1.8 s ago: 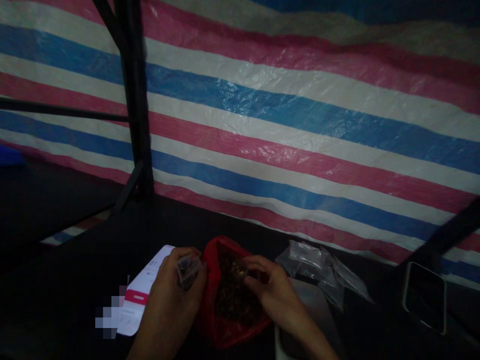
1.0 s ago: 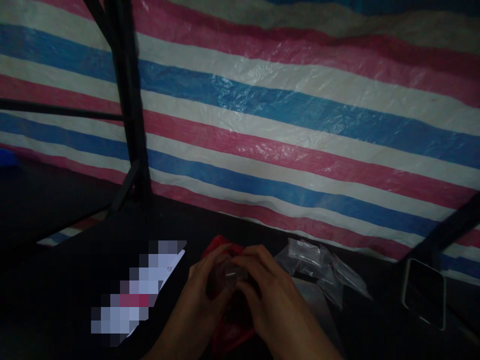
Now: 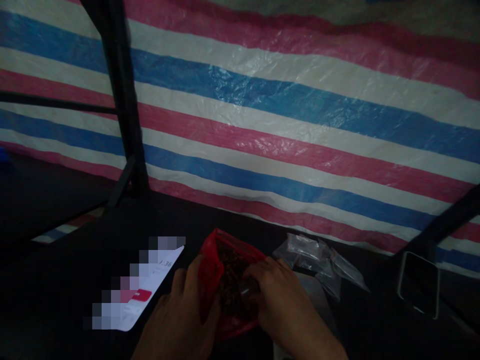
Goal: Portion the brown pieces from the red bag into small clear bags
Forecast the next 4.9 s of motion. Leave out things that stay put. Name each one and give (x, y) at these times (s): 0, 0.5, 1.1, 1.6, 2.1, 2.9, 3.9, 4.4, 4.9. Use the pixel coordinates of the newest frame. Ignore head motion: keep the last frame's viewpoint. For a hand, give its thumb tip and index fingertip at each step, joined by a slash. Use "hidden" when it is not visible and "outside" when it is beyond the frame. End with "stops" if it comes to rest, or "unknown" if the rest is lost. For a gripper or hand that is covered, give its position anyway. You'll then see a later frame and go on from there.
small clear plastic bag: (201, 273) (189, 284) (212, 265) (236, 269) (230, 271) (194, 280) (213, 264) (230, 271) (236, 270)
small clear scoop cup: (249, 287) (230, 283) (249, 256) (255, 261) (249, 266) (240, 278) (242, 259) (242, 258) (248, 261)
left hand: (214, 286)/(206, 261) (206, 278)/(201, 255) (225, 266)/(216, 248) (248, 270)/(241, 246) (243, 275)/(240, 252) (210, 269)/(197, 258) (221, 263)/(216, 245) (236, 267)/(240, 250) (241, 272)/(242, 249)
right hand: (261, 297)/(239, 284) (236, 297)/(221, 280) (250, 261)/(244, 248) (266, 273)/(243, 254) (255, 279)/(239, 262) (255, 290)/(238, 271) (242, 268)/(236, 251) (254, 267)/(242, 247) (261, 269)/(238, 249)

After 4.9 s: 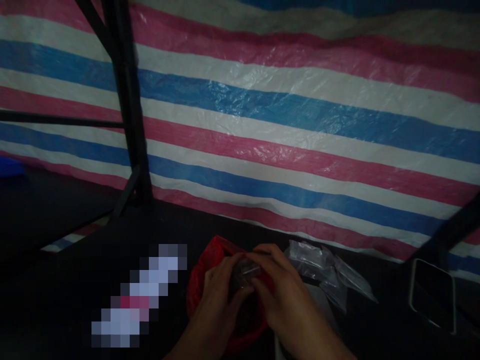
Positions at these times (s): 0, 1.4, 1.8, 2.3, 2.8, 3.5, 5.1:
small clear plastic bag: (237, 280) (295, 306) (321, 320) (321, 320) (321, 320) (320, 297) (223, 283)
small clear scoop cup: (248, 270) (242, 284) (242, 284) (242, 284) (242, 284) (242, 284) hidden
left hand: (242, 282)/(243, 258) (231, 275)/(228, 241) (225, 292)/(229, 262) (213, 289)/(222, 272) (210, 290)/(216, 271) (234, 293)/(244, 280) (240, 277)/(232, 260)
right hand: (262, 279)/(238, 258) (293, 278)/(288, 291) (325, 277)/(317, 275) (344, 269)/(335, 271) (331, 285)/(323, 287) (315, 297)/(315, 268) outside

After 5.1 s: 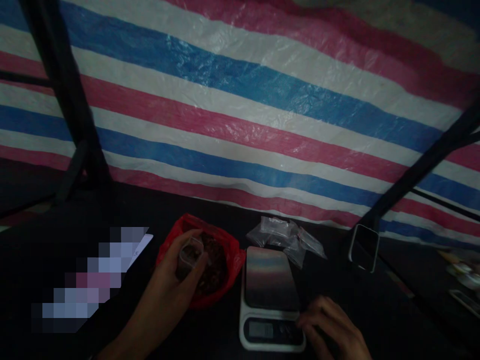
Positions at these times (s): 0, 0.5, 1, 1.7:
small clear plastic bag: (191, 256) (189, 253) (229, 272) (272, 280)
left hand: (205, 248)/(199, 235) (204, 245)/(198, 233) (230, 277)/(230, 245) (235, 282)/(234, 243)

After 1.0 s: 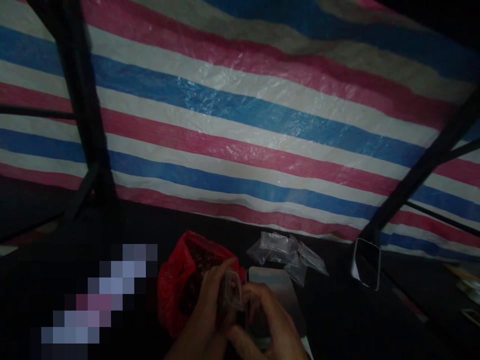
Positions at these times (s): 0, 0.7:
small clear plastic bag: (231, 293) (275, 301)
right hand: (236, 317)/(235, 304) (297, 277)/(290, 276)

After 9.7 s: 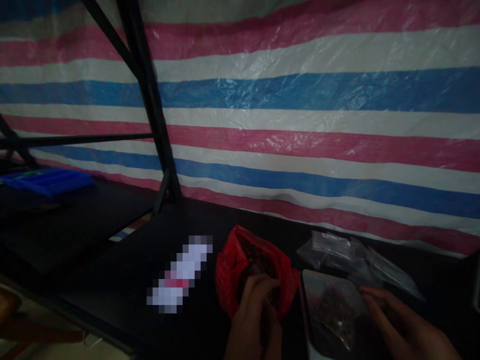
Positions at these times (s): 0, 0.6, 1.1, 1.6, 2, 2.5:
small clear plastic bag: (335, 315) (335, 315) (321, 313) (262, 290) (220, 259) (227, 268)
left hand: (264, 307)/(281, 286) (271, 304)/(287, 285) (317, 354)/(307, 287) (271, 279)/(265, 256) (236, 248)/(224, 237) (232, 275)/(225, 250)
right hand: (363, 300)/(357, 298) (364, 301)/(355, 296) (338, 302)/(334, 298) (295, 308)/(280, 306) (260, 269)/(256, 263) (261, 286)/(238, 276)

